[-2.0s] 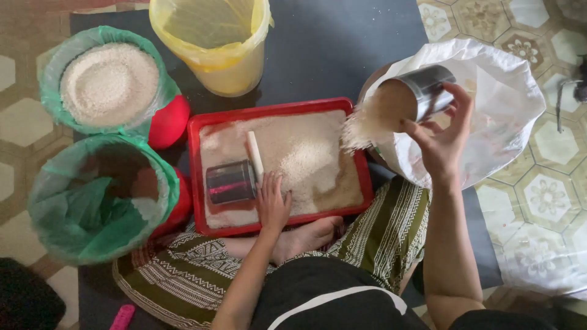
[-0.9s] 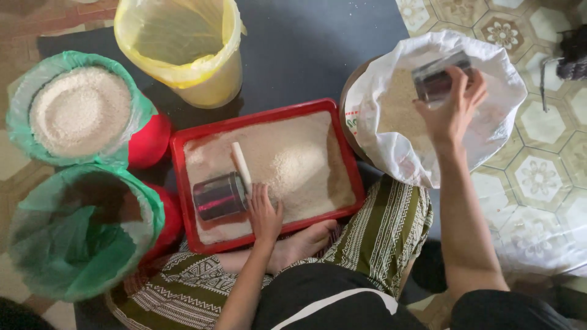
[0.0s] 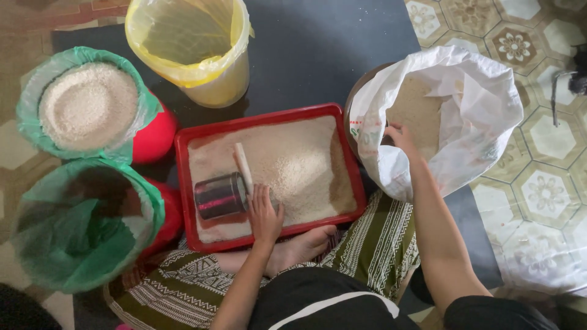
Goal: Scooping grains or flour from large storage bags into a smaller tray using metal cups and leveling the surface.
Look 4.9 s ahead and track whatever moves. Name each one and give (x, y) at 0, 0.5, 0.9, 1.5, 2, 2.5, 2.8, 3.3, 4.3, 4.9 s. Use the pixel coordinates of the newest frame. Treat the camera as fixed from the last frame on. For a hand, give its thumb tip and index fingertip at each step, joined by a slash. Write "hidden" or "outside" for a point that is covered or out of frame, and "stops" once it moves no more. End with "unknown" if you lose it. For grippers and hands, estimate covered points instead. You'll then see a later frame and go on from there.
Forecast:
small shiny metal cup: (389, 136) (439, 107) (331, 133) (289, 145) (301, 181) (309, 180) (319, 178) (320, 180) (286, 177) (315, 162)
white leveling stick: (244, 167) (244, 167) (244, 167) (244, 167) (244, 167) (251, 174) (282, 166) (306, 145) (275, 167) (275, 167)
left hand: (280, 203)/(268, 185) (282, 205)/(267, 187) (283, 203)/(267, 186) (282, 205)/(269, 188) (267, 201)/(258, 188) (265, 188)/(254, 183) (278, 173)/(271, 162) (296, 153)/(300, 142) (248, 203)/(205, 184) (244, 201)/(207, 182)
right hand: (384, 124)/(393, 121) (460, 113)/(450, 103) (357, 128)/(361, 109) (302, 165)/(294, 138) (307, 200)/(307, 172) (304, 185)/(324, 157) (331, 169)/(341, 162) (304, 192)/(321, 165) (276, 177)/(294, 167) (309, 160)/(327, 150)

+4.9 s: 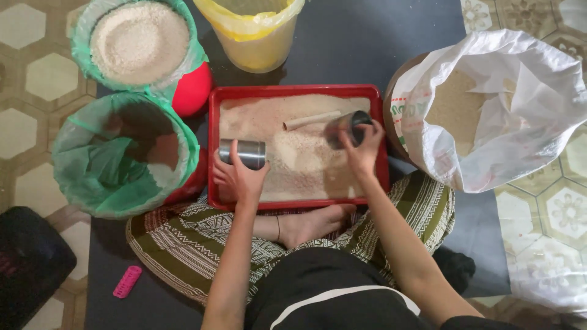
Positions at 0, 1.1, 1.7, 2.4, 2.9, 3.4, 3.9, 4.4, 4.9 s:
small shiny metal cup: (349, 130) (356, 136) (349, 142) (328, 130) (310, 140) (312, 140) (307, 140) stops
large dark metal cup: (242, 154) (258, 144) (283, 137) (271, 143) (268, 138) (275, 120) (299, 103) (264, 117) (237, 156)
left hand: (267, 164)/(236, 139) (283, 151)/(246, 133) (300, 152)/(285, 125) (261, 137)/(239, 141) (275, 137)/(237, 132) (293, 131)/(252, 104) (314, 133)/(300, 97) (280, 125)/(234, 108) (256, 159)/(226, 147)
right hand: (337, 134)/(356, 127) (349, 135)/(366, 133) (344, 139)/(360, 140) (321, 136)/(339, 127) (302, 160)/(310, 134) (310, 140)/(318, 125) (329, 128)/(325, 120) (327, 132)/(329, 123) (332, 123)/(335, 115)

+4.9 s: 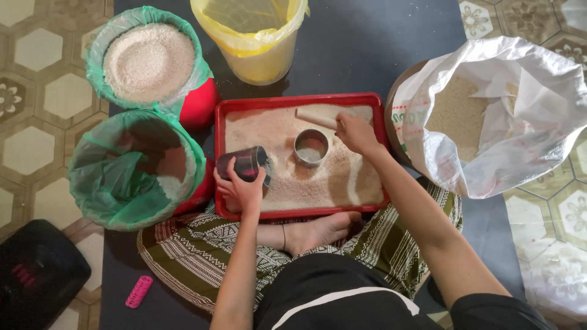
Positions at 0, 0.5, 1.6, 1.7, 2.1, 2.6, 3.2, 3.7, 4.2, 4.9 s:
small shiny metal cup: (311, 148) (311, 148) (311, 148) (311, 148) (311, 148) (311, 148) (292, 144) (72, 253) (114, 220) (100, 209)
white leveling stick: (319, 119) (308, 141) (340, 164) (344, 159) (348, 140) (350, 145) stops
left hand: (263, 169)/(234, 158) (268, 179)/(234, 165) (268, 177)/(232, 164) (268, 177)/(232, 164) (267, 177)/(232, 164) (315, 163)/(287, 135) (315, 157)/(271, 128) (118, 239)/(21, 261) (145, 226)/(76, 197) (100, 228)/(83, 179)
right hand: (336, 131)/(339, 123) (330, 142)/(325, 133) (355, 168)/(354, 156) (355, 169)/(358, 153) (350, 163)/(358, 156) (366, 163)/(382, 154) (371, 155)/(393, 148) (378, 161)/(394, 154) stops

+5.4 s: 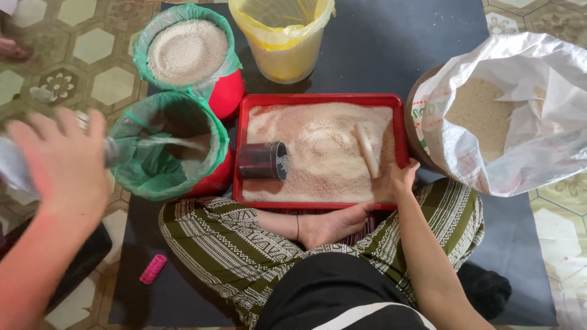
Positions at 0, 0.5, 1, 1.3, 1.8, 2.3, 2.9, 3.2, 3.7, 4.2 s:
small shiny metal cup: (96, 149) (310, 156) (319, 143) (321, 140) (317, 142) stops
left hand: (84, 157)/(81, 115) (310, 178)/(325, 137) (323, 166)/(332, 134) (345, 153)/(330, 121) (338, 195)/(337, 184) (334, 219)/(332, 209) (337, 224)/(327, 214) (349, 239)/(342, 215) (345, 247)/(340, 224) (351, 243)/(342, 218)
right hand: (393, 164)/(410, 159) (391, 162)/(413, 158) (391, 161)/(413, 155) (390, 162)/(412, 155) (387, 162)/(413, 153) (397, 172)/(410, 155) (337, 186)/(344, 179) (347, 204)/(354, 207) (347, 224)/(354, 230) (347, 218)/(350, 220)

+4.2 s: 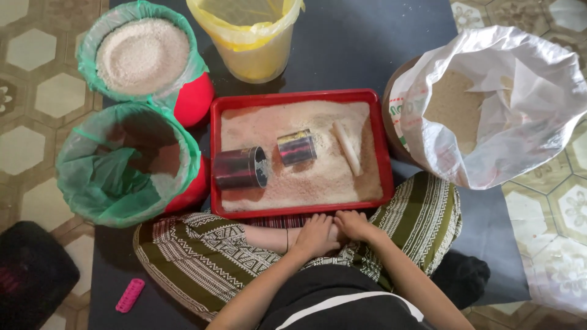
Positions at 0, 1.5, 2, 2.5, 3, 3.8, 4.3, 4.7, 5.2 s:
small shiny metal cup: (296, 148) (296, 149) (329, 146) (338, 134) (329, 149) (309, 144) stops
large dark metal cup: (240, 169) (240, 165) (261, 139) (267, 128) (286, 150) (245, 174) (257, 140) (283, 99) (272, 112)
white leveling stick: (347, 148) (347, 148) (347, 148) (347, 148) (347, 148) (347, 148) (349, 137) (349, 140) (342, 130)
left hand: (341, 247)/(330, 221) (262, 171)/(225, 152) (280, 162)/(280, 138) (286, 143)/(266, 114) (298, 151)/(262, 135) (239, 171)/(208, 174) (274, 145)/(225, 127) (305, 131)/(286, 88) (299, 136)/(270, 101)
right hand: (334, 219)/(337, 221) (304, 166)/(316, 148) (326, 164)/(330, 165) (338, 144)/(341, 149) (339, 154)/(338, 162) (313, 160)/(311, 161) (338, 155)/(348, 146) (346, 158)/(357, 148) (345, 152)/(354, 138)

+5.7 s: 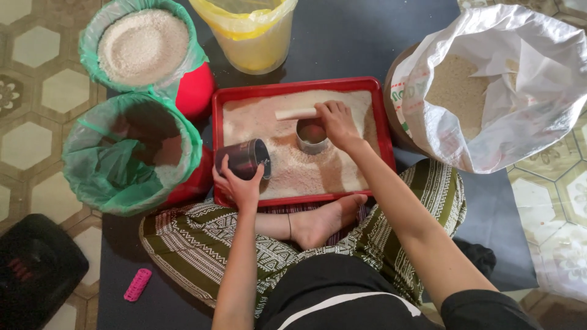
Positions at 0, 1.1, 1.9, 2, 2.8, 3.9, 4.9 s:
small shiny metal cup: (313, 134) (314, 132) (178, 218) (151, 233) (104, 199) (128, 158) (318, 145)
white leveling stick: (299, 114) (332, 160) (320, 160) stops
left hand: (263, 166)/(227, 155) (327, 148)/(300, 110) (201, 213)/(139, 210) (163, 224)/(109, 229) (126, 217)/(71, 173) (145, 184)/(113, 125) (313, 151)/(311, 125)
right hand: (320, 120)/(314, 108) (337, 166)/(336, 155) (329, 163)/(329, 153) (328, 163)/(328, 153) (330, 163)/(330, 151) (329, 161)/(327, 153) (325, 161)/(331, 161)

